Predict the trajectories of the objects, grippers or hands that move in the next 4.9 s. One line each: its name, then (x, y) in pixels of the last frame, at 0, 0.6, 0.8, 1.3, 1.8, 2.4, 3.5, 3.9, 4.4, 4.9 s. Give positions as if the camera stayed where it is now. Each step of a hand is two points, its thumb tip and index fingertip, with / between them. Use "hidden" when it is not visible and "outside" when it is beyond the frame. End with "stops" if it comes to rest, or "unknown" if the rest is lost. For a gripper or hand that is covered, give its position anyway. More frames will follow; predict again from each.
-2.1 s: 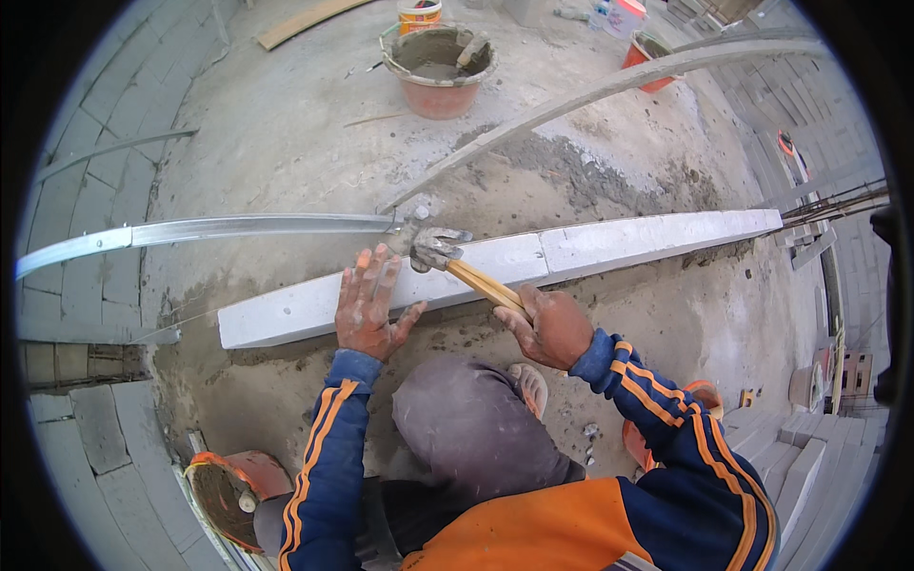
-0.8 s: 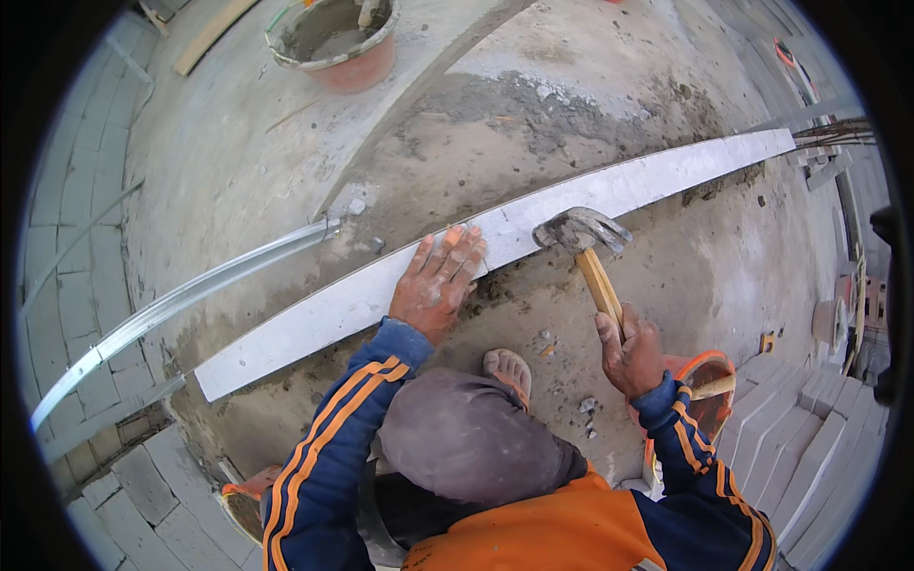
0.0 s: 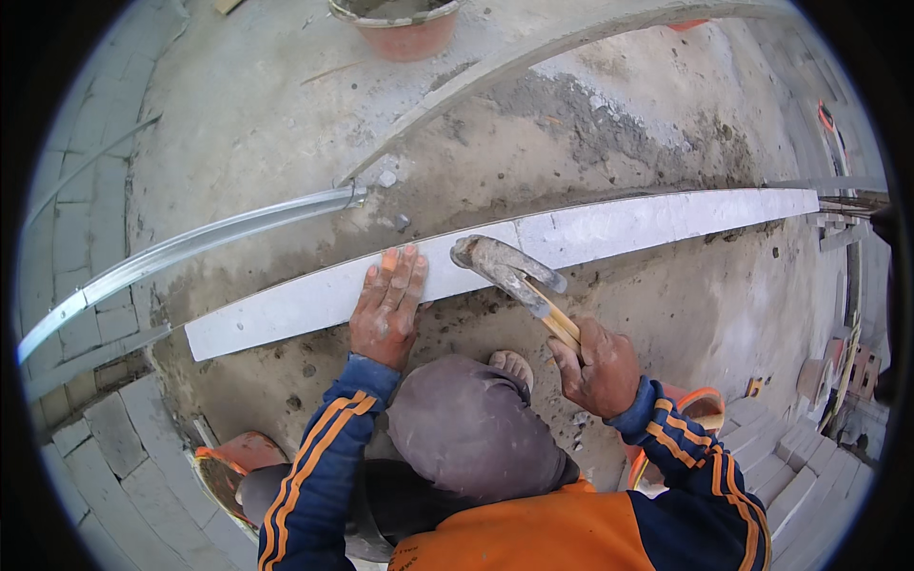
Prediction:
claw hammer with wooden handle: (536, 300) (470, 298) (287, 306) (198, 348) (205, 361) (197, 346) (213, 346) (223, 341) (397, 311) (490, 292)
left hand: (416, 303)/(420, 259) (299, 308)/(252, 296) (221, 328)/(195, 337) (224, 322)/(203, 328) (221, 328)/(203, 324) (224, 324)/(205, 320) (225, 324)/(203, 321) (222, 325)/(203, 322) (354, 319)/(320, 279) (349, 326)/(318, 284)
right hand: (549, 342)/(572, 332) (529, 333)/(537, 314) (431, 329)/(399, 276) (313, 328)/(257, 308) (284, 326)/(254, 318) (278, 323)/(256, 312) (293, 320)/(276, 311) (306, 321)/(272, 303) (472, 343)/(437, 305) (532, 348)/(514, 305)

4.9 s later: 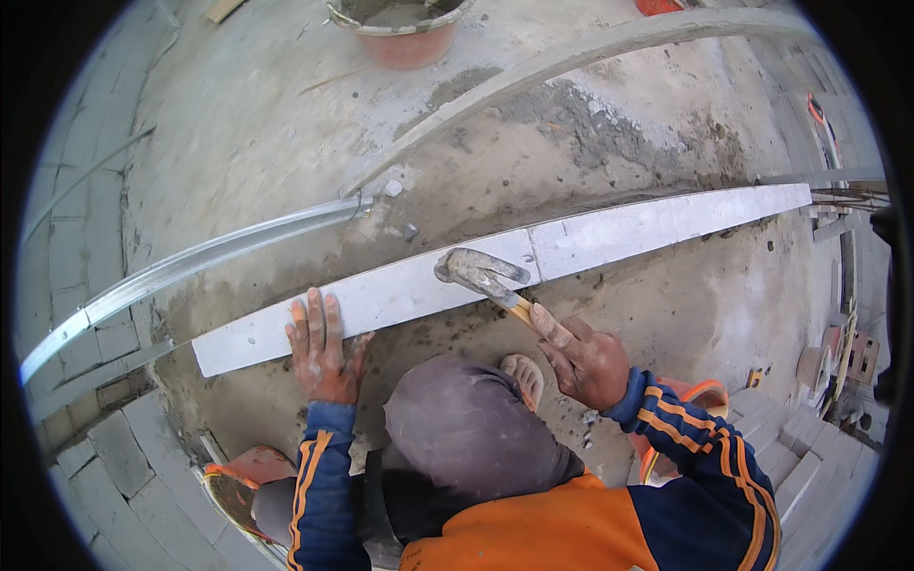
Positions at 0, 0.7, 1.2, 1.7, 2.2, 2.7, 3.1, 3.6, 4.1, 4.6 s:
claw hammer with wooden handle: (511, 300) (540, 288) (541, 287) (444, 321) (324, 363) (250, 374) (427, 399) (556, 401) stops
white lightweight concrete block: (368, 300) (368, 300) (368, 300) (368, 300) (368, 300) (368, 300) (368, 300) (366, 274) (362, 287) (368, 305)
left hand: (363, 337)/(331, 296) (415, 331)/(391, 284) (420, 308)/(425, 274) (307, 336)/(277, 304) (297, 319)/(279, 286) (247, 333)/(225, 307) (224, 345)/(199, 325) (187, 330)/(222, 313) (188, 332)/(227, 319) (207, 339)/(220, 334)
right hand: (548, 351)/(532, 311) (577, 343)/(570, 311) (575, 337)/(566, 301) (500, 332)/(478, 305) (401, 335)/(366, 304) (325, 352)/(296, 320) (544, 352)/(549, 329) (576, 311)/(591, 297) (437, 316)/(394, 264) (433, 313)/(391, 267)

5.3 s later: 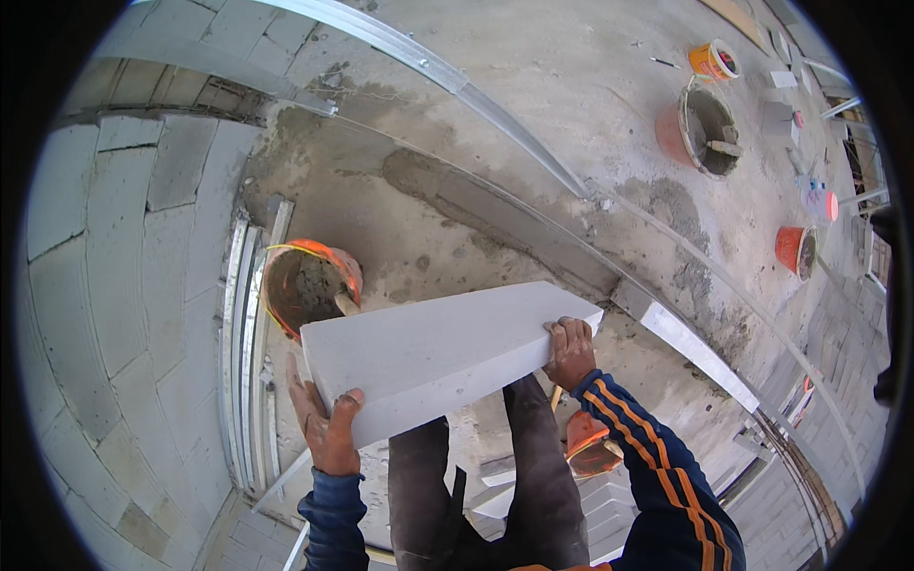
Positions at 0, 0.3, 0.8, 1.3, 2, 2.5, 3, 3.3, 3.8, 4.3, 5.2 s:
white lightweight concrete block: (443, 357) (385, 417) (369, 440) (379, 434) (402, 372) (389, 362) (387, 366) (385, 371) (376, 381) (373, 391) (367, 404)
mortar-coated pale red bucket: (698, 133) (698, 133) (698, 133) (698, 133) (698, 133) (703, 133) (667, 141) stops
mortar-covered trowel: (720, 146) (720, 146) (720, 146) (720, 146) (720, 146) (720, 146) (720, 146) (671, 167) (678, 169) (707, 186) (455, 410)
left hand: (353, 398)/(298, 361) (315, 503)/(261, 491) (342, 514)/(277, 506) (371, 494)/(313, 481) (404, 485)/(317, 448) (349, 491)/(292, 461) (374, 481)/(297, 441) (376, 474)/(293, 445) (371, 466)/(292, 431) (382, 467)/(317, 430) (359, 474)/(308, 441)
right hand: (549, 354)/(550, 325) (475, 383)/(460, 362) (438, 412)/(430, 390) (396, 318)/(403, 310) (686, 177)/(676, 174) (687, 155)/(677, 153) (632, 138)/(632, 134) (669, 172)/(671, 171) (687, 201)/(692, 197) (693, 240)/(693, 227) (484, 447)/(483, 426)

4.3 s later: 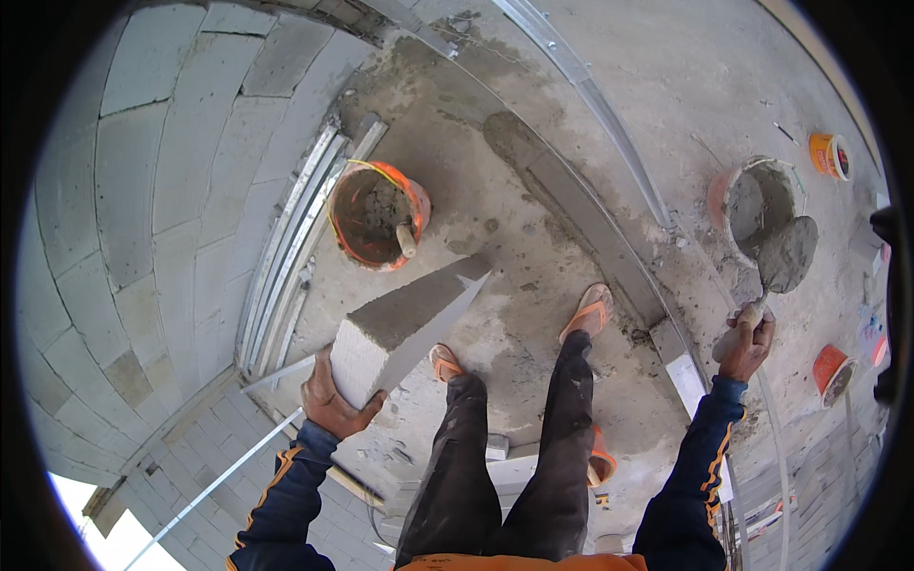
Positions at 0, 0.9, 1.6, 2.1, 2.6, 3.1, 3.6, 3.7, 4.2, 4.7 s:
white lightweight concrete block: (400, 325) (367, 348) (369, 336) (372, 344) (377, 346) (389, 341) (413, 318) (413, 314) (406, 316) (395, 322)
mortar-covered trowel: (778, 271) (464, 373) (474, 352) (419, 366) (477, 306) (516, 338) (754, 239) (752, 223) (759, 231) (601, 285)
left hand: (378, 397)/(334, 342) (355, 395)/(322, 348) (347, 385)/(318, 336) (349, 397)/(322, 347) (344, 411)/(312, 356) (336, 413)/(307, 364) (363, 400)/(319, 347) (360, 396)/(315, 341) (348, 390)/(306, 332) (349, 392)/(310, 331)
right hand: (744, 315)/(749, 303) (476, 417)/(484, 397) (500, 395)/(497, 387) (464, 386)/(462, 390) (502, 316)/(506, 319) (536, 339)/(541, 346) (762, 259)/(766, 258) (756, 241)/(757, 245) (769, 260)/(761, 259) (611, 338)/(616, 313)

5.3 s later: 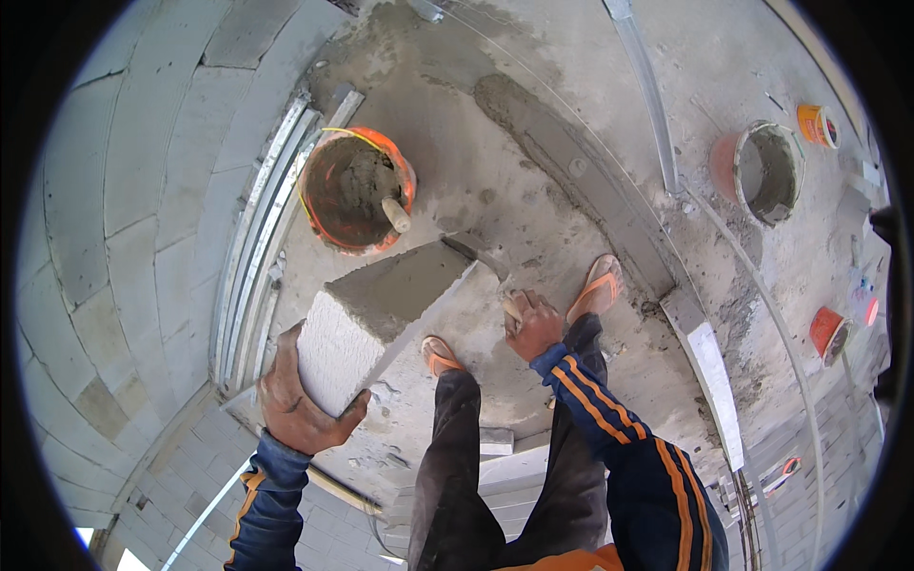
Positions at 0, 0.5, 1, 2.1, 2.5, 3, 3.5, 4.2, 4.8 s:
white lightweight concrete block: (374, 317) (401, 312) (442, 249) (410, 246) (490, 194) (552, 157) (516, 261) (497, 322) (495, 324)
mortar-covered trowel: (493, 271) (479, 292) (484, 260) (737, 195) (766, 202) (587, 219) (578, 312) (675, 285) (644, 290)
left hand: (354, 396)/(307, 321) (402, 376)/(352, 293) (430, 343)/(355, 266) (360, 345)/(262, 302) (453, 275)/(348, 206) (536, 245)/(467, 178) (476, 340)/(423, 256) (449, 400)/(422, 319) (445, 398)/(418, 319)
right hand: (512, 318)/(512, 291) (522, 401)/(527, 364) (534, 367)/(539, 338) (746, 201)/(747, 207) (781, 231)/(773, 231) (637, 304)/(657, 276) (638, 437)/(653, 404) (724, 356)/(722, 328) (718, 334)/(710, 314)

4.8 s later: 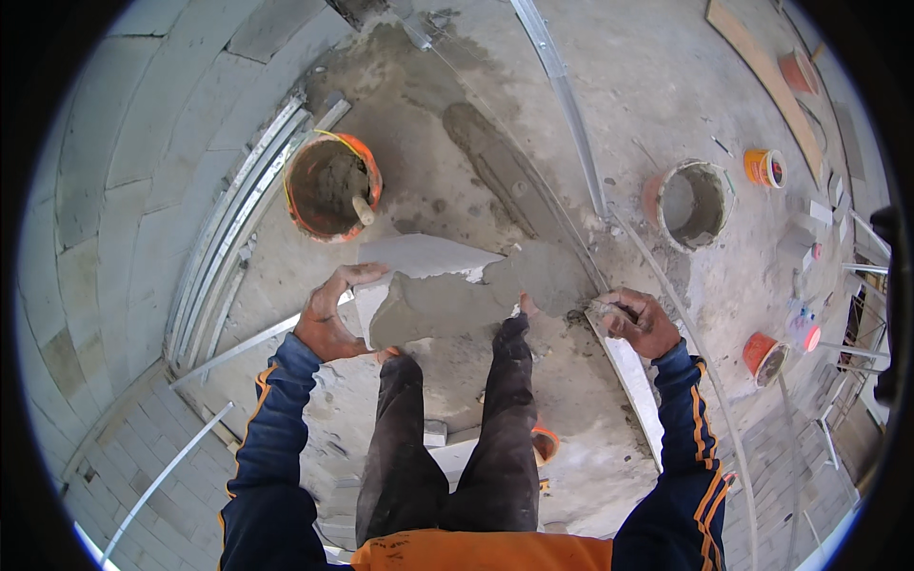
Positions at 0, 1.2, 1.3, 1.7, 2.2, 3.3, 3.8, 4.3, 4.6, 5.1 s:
claw hammer with wooden handle: (527, 352) (527, 352) (527, 352) (527, 352) (527, 352) (527, 352) (527, 352) (527, 352) (503, 364) (562, 358)
white lightweight concrete block: (428, 288) (503, 247) (494, 254) (514, 293) (540, 289) (562, 242) (562, 240) (549, 228) (550, 225) (566, 247)
mortar-covered trowel: (557, 288) (677, 220) stops
left hand: (387, 342)/(376, 277) (489, 284)/(481, 224) (461, 281)/(464, 228) (423, 284)/(434, 244) (475, 247)/(509, 229) (512, 203)/(558, 198) (519, 208)/(564, 203) (500, 143)/(474, 115) (501, 136)/(479, 114) (559, 274)/(587, 279)
right hand: (607, 316)/(604, 304) (421, 289)/(423, 273) (423, 277)/(427, 261) (469, 287)/(476, 266) (545, 306)/(552, 281) (561, 269)/(581, 239) (563, 273)/(586, 242) (564, 322)/(585, 318) (492, 363)/(509, 370) (547, 362)/(564, 364)

